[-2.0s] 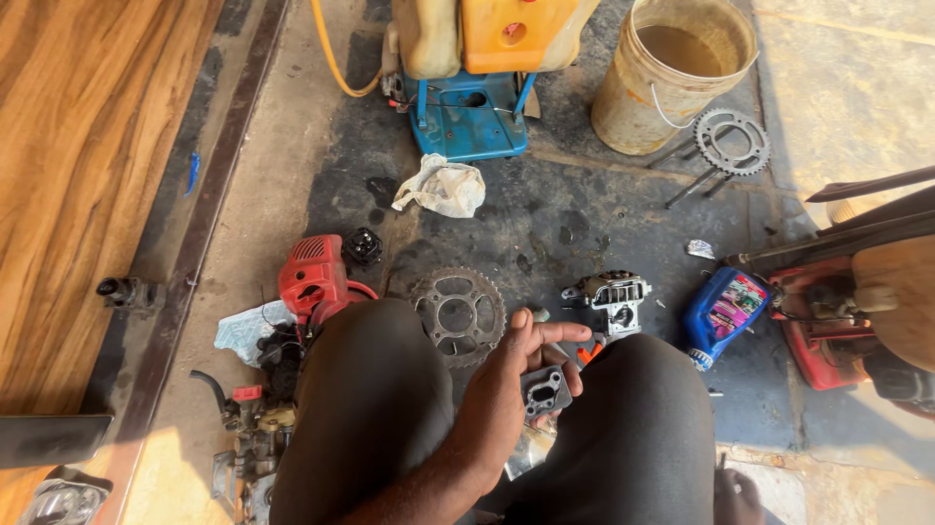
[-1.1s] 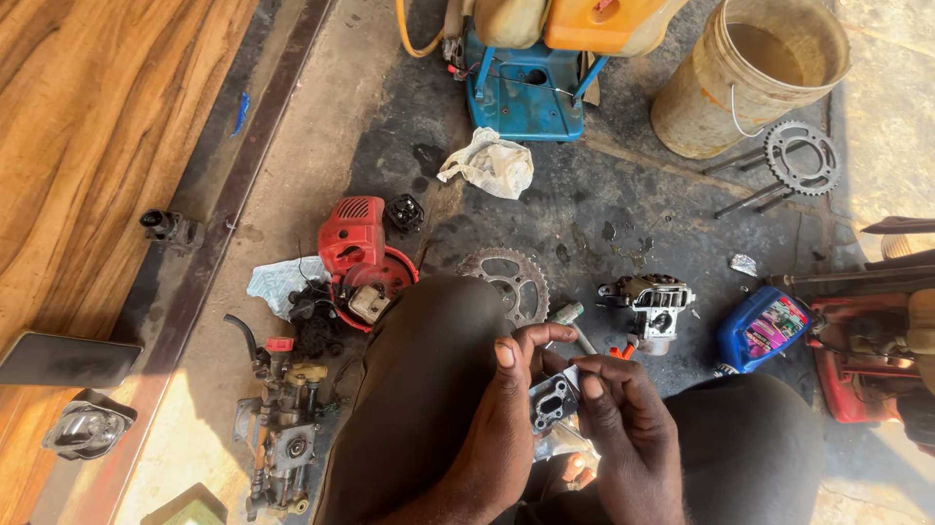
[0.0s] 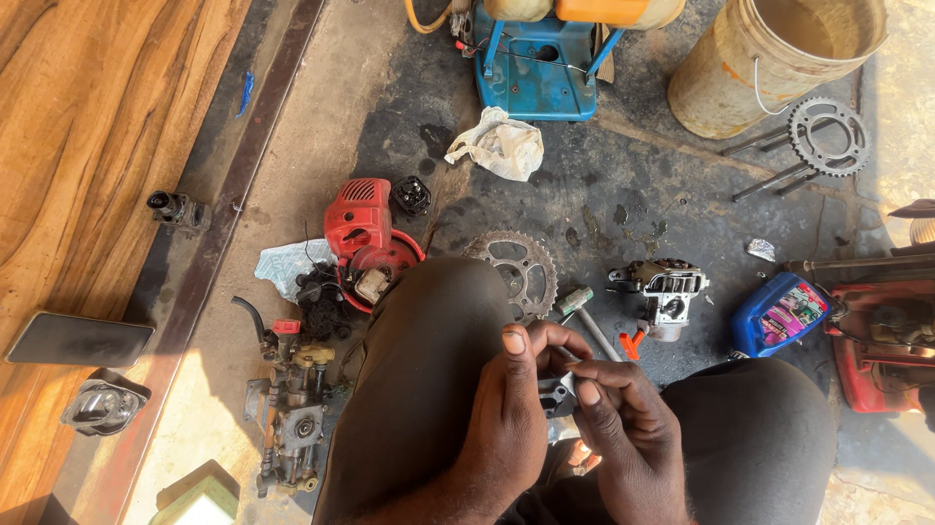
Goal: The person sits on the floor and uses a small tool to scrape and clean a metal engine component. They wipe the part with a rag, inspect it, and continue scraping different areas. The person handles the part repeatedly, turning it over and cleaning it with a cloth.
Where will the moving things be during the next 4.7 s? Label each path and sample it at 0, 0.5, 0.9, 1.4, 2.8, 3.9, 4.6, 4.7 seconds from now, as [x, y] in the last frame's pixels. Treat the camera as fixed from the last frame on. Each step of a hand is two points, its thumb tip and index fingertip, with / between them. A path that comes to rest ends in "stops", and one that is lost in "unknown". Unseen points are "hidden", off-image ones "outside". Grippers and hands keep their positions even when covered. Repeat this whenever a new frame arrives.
left hand: [509, 329]/[583, 360] [508, 351]/[582, 380] [509, 351]/[582, 374] [521, 349]/[585, 368] [530, 327]/[577, 360] [524, 322]/[569, 345] [507, 314]/[562, 326] [507, 314]/[563, 323]

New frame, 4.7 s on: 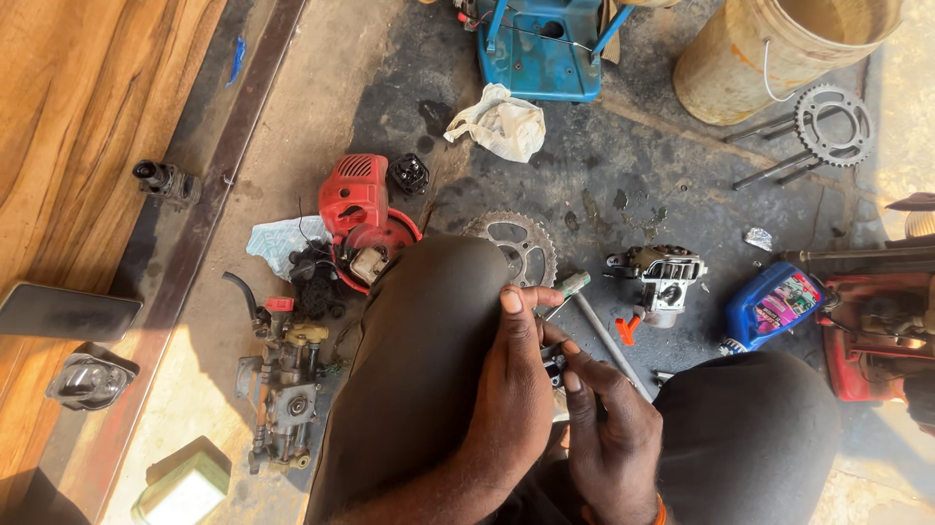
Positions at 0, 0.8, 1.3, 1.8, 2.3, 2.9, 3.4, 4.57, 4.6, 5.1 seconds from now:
small black and grey engine intake flange: [554, 367] [559, 360] [567, 347] [557, 365] [551, 366] [548, 363] [551, 356] [546, 383] [546, 383] [555, 397]
small green-handled scraper blade: [558, 362] [575, 348] [576, 347] [587, 387] [597, 394] [567, 363] [564, 364] [594, 411] [594, 411] [602, 412]
left hand: [508, 294]/[563, 306] [515, 307]/[563, 298] [536, 329]/[561, 298] [524, 332]/[558, 301] [514, 296]/[583, 322] [497, 284]/[584, 358] [491, 292]/[575, 346] [509, 281]/[574, 378] [510, 282]/[575, 379] [566, 330]/[598, 375]
right hand: [568, 377]/[571, 363] [584, 368]/[593, 354] [580, 364]/[590, 358] [564, 380]/[572, 370] [570, 383]/[578, 368] [568, 381]/[573, 376] [568, 382]/[569, 373] [562, 407]/[566, 397] [562, 409]/[567, 400] [582, 417]/[583, 400]

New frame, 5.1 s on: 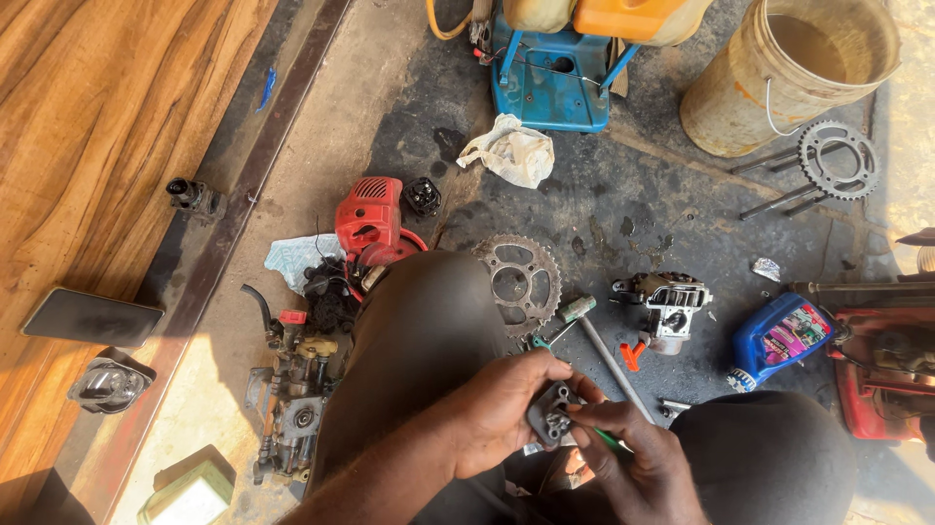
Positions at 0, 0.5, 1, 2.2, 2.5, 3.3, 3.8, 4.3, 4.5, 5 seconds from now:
small black and grey engine intake flange: [554, 416] [556, 390] [554, 381] [555, 373] [558, 372] [520, 368] [547, 394] [547, 394] [541, 391] [549, 400]
small green-handled scraper blade: [602, 435] [579, 394] [595, 412] [563, 394] [565, 393] [562, 400] [598, 401] [588, 411] [578, 422] [601, 406]
left hand: [566, 350]/[597, 395] [550, 306]/[589, 374] [528, 299]/[564, 362] [513, 300]/[559, 351] [524, 317]/[560, 351] [455, 286]/[526, 343] [494, 304]/[552, 378] [494, 313]/[548, 382] stops
right hand: [582, 439]/[583, 422] [585, 410]/[585, 395] [573, 411]/[576, 399] [569, 412]/[572, 404] [569, 409]/[577, 403] [570, 411]/[565, 399] [574, 391]/[579, 367] [557, 395]/[566, 388] [550, 406]/[560, 390] [573, 393]/[584, 383]

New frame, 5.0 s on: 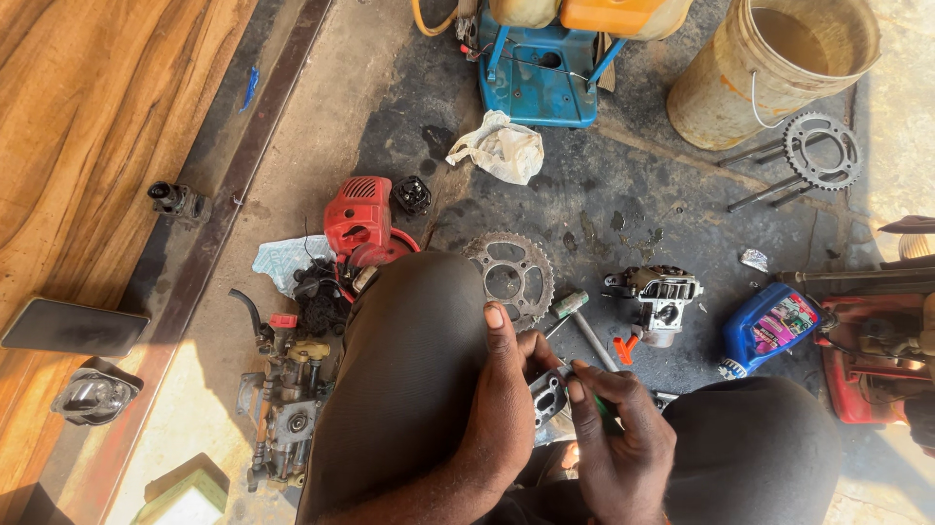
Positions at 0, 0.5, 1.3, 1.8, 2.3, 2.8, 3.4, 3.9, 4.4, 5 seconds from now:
small black and grey engine intake flange: [546, 398] [547, 397] [545, 407] [549, 399] [546, 404] [551, 403] [557, 389] [563, 388] [562, 382] [562, 397]
small green-handled scraper blade: [598, 403] [590, 403] [584, 424] [577, 391] [600, 408] [596, 407] [567, 370] [569, 370] [564, 371] [570, 378]
left hand: [485, 312]/[547, 381] [489, 313]/[544, 382] [501, 318]/[546, 392] [497, 305]/[552, 395] [503, 306]/[547, 393] [510, 309]/[543, 390] [517, 329]/[559, 366] [524, 334]/[564, 368] [526, 338]/[562, 367] [518, 339]/[565, 378]
right hand: [570, 390]/[580, 379] [563, 392]/[573, 382] [555, 413]/[562, 397] [585, 406]/[590, 397] [574, 399]/[581, 382] [569, 398]/[575, 384] [575, 387]/[579, 372] [577, 387]/[580, 372] [571, 387]/[577, 380] [583, 391]/[587, 381]

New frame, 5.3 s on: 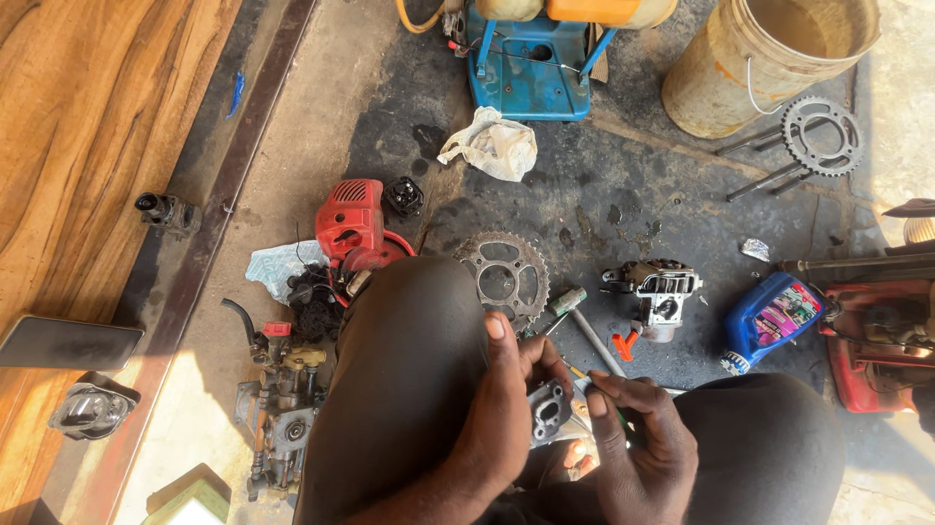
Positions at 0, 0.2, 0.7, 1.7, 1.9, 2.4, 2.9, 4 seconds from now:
small black and grey engine intake flange: [548, 411] [539, 407] [541, 416] [544, 418] [541, 415] [546, 409] [539, 402] [540, 389]
small green-handled scraper blade: [614, 413] [610, 416] [599, 412] [593, 420] [590, 422] [589, 412] [574, 435] [579, 421]
left hand: [485, 322]/[555, 393] [482, 311]/[548, 395] [504, 308]/[565, 394] [508, 308]/[557, 404] [499, 308]/[547, 402] [498, 311]/[546, 394] [481, 311]/[545, 395] [536, 320]/[557, 371]
right hand: [590, 400]/[599, 383] [583, 404]/[592, 384] [568, 411]/[567, 381] [564, 412]/[565, 390] [562, 413]/[563, 391] [559, 403]/[564, 381] [543, 425]/[550, 410] [550, 411]/[556, 393]

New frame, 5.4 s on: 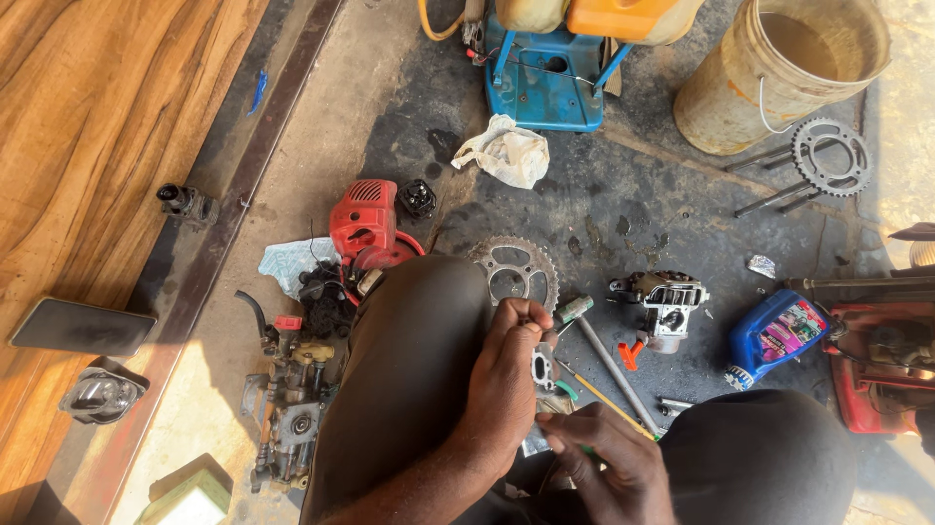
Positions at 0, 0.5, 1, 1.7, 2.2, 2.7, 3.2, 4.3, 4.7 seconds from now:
small black and grey engine intake flange: [542, 367] [556, 379] [549, 374] [546, 397] stops
small green-handled scraper blade: [581, 449] [566, 388] [577, 397] [599, 411] [574, 428] [603, 417] [589, 434] [585, 451] [597, 418]
left hand: [531, 334]/[549, 330] [543, 342]/[561, 338] [533, 334]/[549, 329] [496, 312]/[550, 383] stops
right hand: [567, 430]/[564, 421] [574, 405]/[577, 392] [594, 410]/[600, 398] [578, 410]/[583, 389] [560, 419]/[564, 411] [577, 412]/[583, 398] [555, 407]/[563, 397] [550, 422]/[554, 411] [569, 406]/[576, 394]

